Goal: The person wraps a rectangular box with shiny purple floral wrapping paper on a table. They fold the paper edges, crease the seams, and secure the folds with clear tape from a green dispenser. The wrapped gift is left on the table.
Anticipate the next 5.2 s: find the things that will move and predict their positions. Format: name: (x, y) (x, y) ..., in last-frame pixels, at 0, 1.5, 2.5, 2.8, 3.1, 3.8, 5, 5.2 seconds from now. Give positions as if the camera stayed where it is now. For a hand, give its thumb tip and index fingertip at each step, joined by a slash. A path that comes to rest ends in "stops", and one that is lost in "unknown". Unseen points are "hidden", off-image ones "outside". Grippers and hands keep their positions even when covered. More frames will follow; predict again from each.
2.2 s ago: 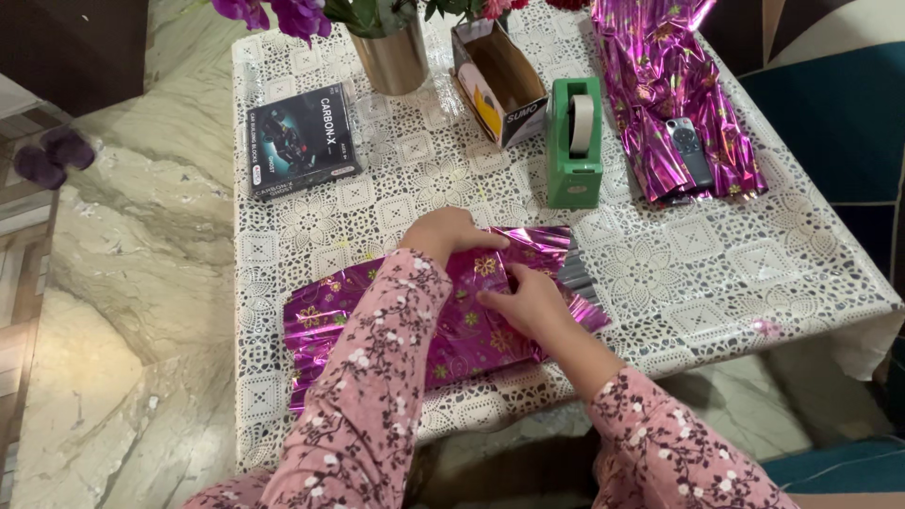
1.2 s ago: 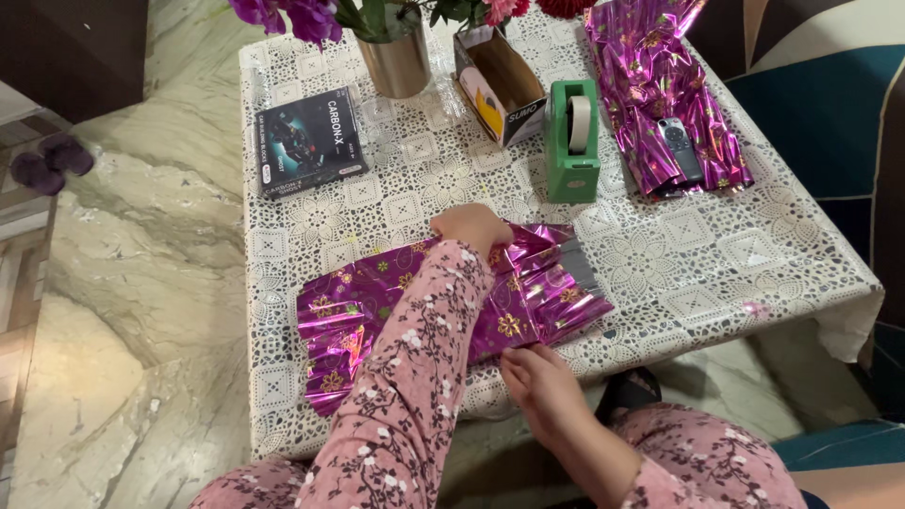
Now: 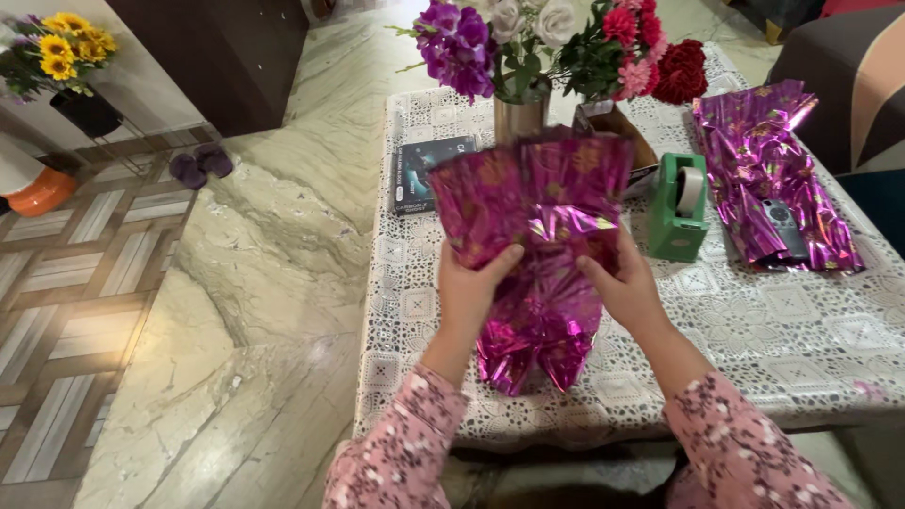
left hand: (517, 250)/(478, 230) (511, 260)/(484, 250) (491, 265)/(468, 233) (486, 258)/(483, 247) (473, 229)/(460, 234) (506, 261)/(505, 249) (529, 289)/(506, 264) (525, 289)/(499, 265)
right hand: (578, 259)/(595, 209) (532, 257)/(545, 245) (509, 296)/(526, 240) (508, 298)/(529, 240) (509, 296)/(528, 237) (512, 302)/(534, 243) (552, 254)/(568, 254) (561, 254)/(577, 254)

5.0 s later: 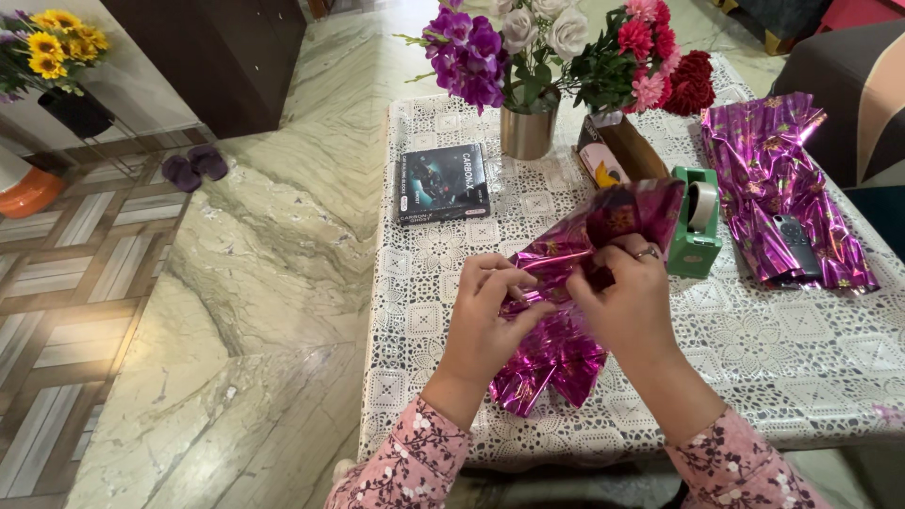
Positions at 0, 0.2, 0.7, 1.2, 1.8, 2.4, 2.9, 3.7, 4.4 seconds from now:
left hand: (556, 310)/(531, 284) (551, 310)/(523, 285) (550, 313)/(542, 288) (550, 315)/(539, 292) (551, 310)/(549, 289) (548, 311)/(553, 286) (477, 275)/(456, 238) (533, 287)/(516, 273) (536, 287)/(502, 265)
right hand: (577, 274)/(594, 273) (587, 274)/(602, 274) (547, 280)/(586, 235) (629, 215)/(638, 202) (554, 340)/(562, 301) (573, 335)/(576, 288) (568, 331)/(560, 279) (579, 321)/(572, 272) (549, 347)/(561, 274)

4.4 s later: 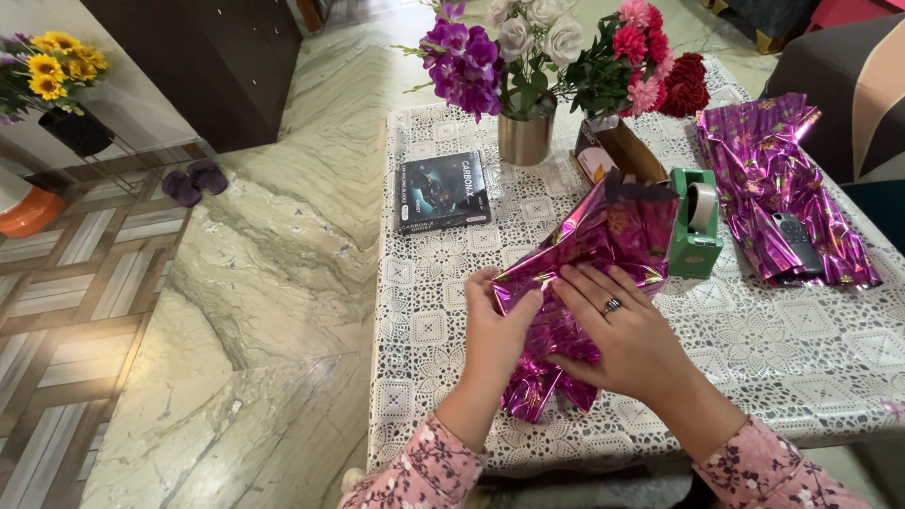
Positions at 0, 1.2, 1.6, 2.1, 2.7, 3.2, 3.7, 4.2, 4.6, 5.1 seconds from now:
box wrapped in shiny purple floral paper: (557, 300) (576, 302) (581, 304) (585, 306) (587, 304) (589, 311) (594, 301) (588, 298) (587, 296) (582, 302)
left hand: (533, 291)/(499, 270) (591, 334)/(566, 289) (590, 337)/(568, 294) (597, 347)/(567, 285) (602, 349)/(570, 288) (600, 347)/(569, 286) (603, 352)/(572, 285) (600, 343)/(569, 281) stops
right hand: (549, 353)/(558, 279) (593, 229)/(617, 201) (628, 204)/(649, 184) (623, 283)/(656, 245) (641, 280)/(661, 250) (696, 218)/(726, 196) (653, 234)/(654, 231) (611, 255)/(638, 223) (657, 210)/(687, 196) (617, 268)/(627, 259)

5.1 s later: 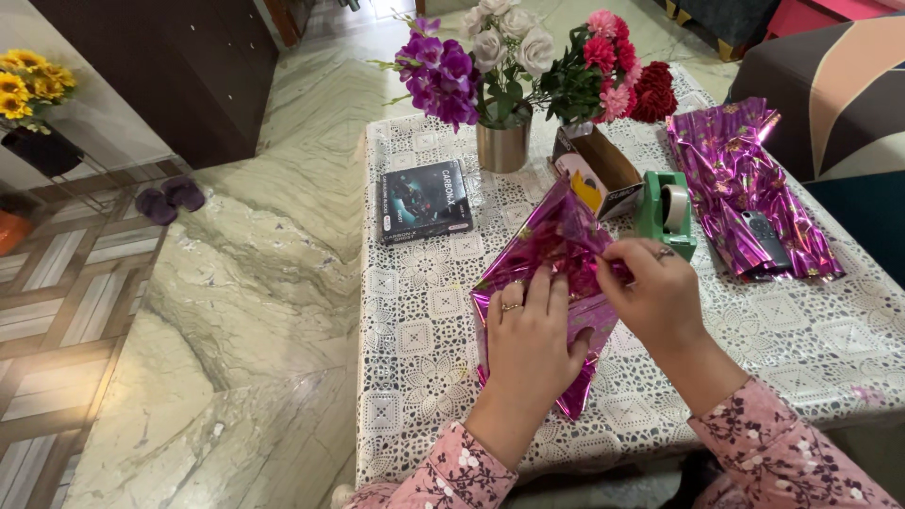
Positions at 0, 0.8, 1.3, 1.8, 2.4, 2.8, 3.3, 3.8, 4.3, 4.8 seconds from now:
box wrapped in shiny purple floral paper: (568, 297) (565, 294) (561, 291) (557, 296) (560, 297) (557, 298) (559, 305) (563, 307) (564, 325) (572, 322)
left hand: (583, 338)/(559, 275) (581, 333)/(559, 275) (579, 334)/(562, 281) (584, 341)/(563, 281) (582, 335)/(562, 280) (586, 336)/(563, 286) (571, 339)/(556, 284) (568, 340)/(551, 291) stops
right hand: (599, 262)/(609, 253) (586, 248)/(572, 214) (580, 243)/(589, 209) (590, 265)/(661, 208) (596, 275)/(600, 266) (582, 287)/(582, 274) (580, 311)/(572, 293) (591, 262)/(613, 223) (588, 284)/(587, 271) (580, 299)/(560, 249)

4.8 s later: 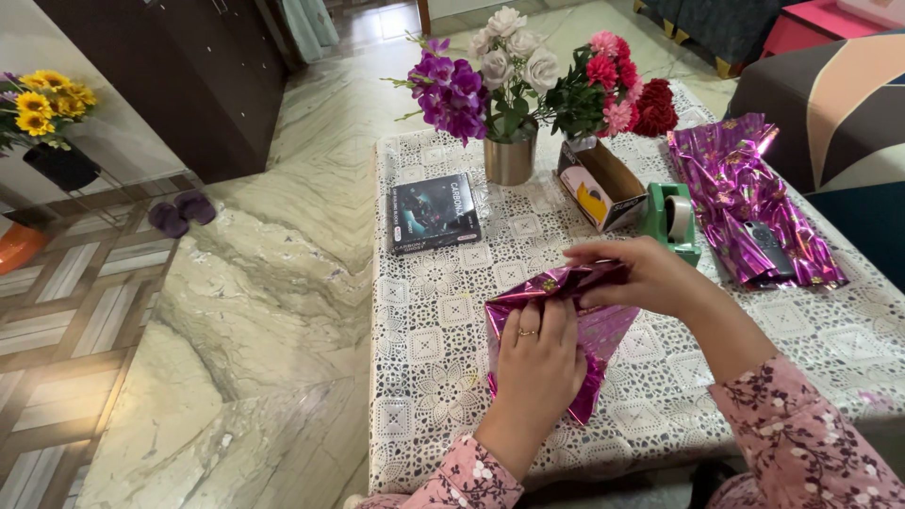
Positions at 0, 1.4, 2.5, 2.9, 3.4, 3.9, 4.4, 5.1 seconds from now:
left hand: (578, 348)/(564, 297) (579, 338)/(562, 289) (562, 329)/(561, 313) (540, 327)/(547, 299) (543, 320)/(556, 313) (539, 324)/(549, 316) (558, 310)/(545, 301) (551, 312)/(549, 295)
right hand: (587, 303)/(567, 256) (587, 292)/(558, 272) (587, 313)/(573, 287) (587, 311)/(573, 295) (602, 312)/(588, 302) (595, 318)/(591, 309) (592, 318)/(591, 305) (588, 300)/(587, 283)

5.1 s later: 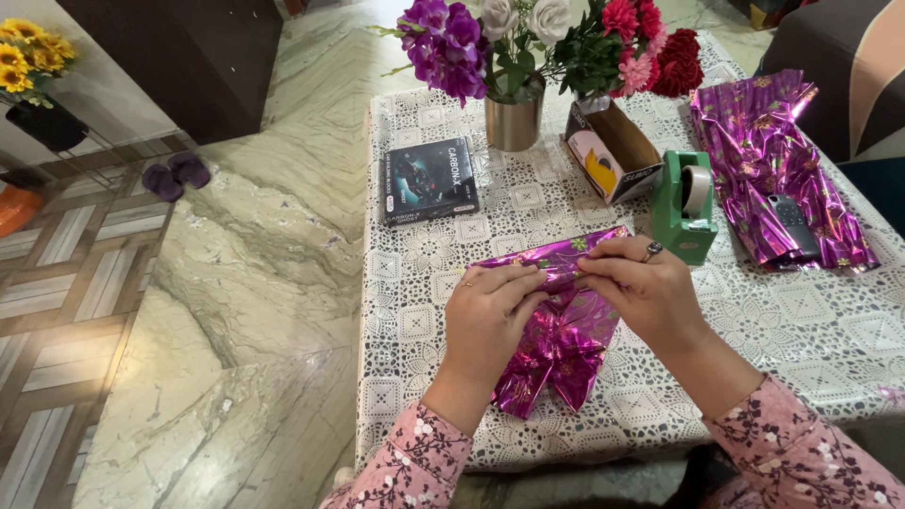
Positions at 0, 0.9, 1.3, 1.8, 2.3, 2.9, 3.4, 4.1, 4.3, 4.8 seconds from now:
box wrapped in shiny purple floral paper: (559, 314) (561, 316) (562, 315) (566, 314) (573, 320) (580, 337) (575, 345) (579, 342) (579, 337) (579, 326)
left hand: (542, 294)/(540, 276) (540, 280)/(536, 273) (544, 280)/(537, 265) (545, 288)/(540, 276) (541, 303)/(555, 287) (560, 344)/(566, 315) (553, 350)/(560, 315) (557, 354)/(571, 326) (554, 361)/(569, 331) (556, 332)/(558, 311)
right hand: (584, 282)/(584, 263) (576, 283)/(576, 254) (579, 263)/(588, 253) (577, 278)/(575, 249) (587, 279)/(590, 270) (610, 313)/(594, 309) (592, 331)/(586, 308) (600, 319)/(595, 306) (609, 332)/(602, 320) (610, 312)/(605, 300)

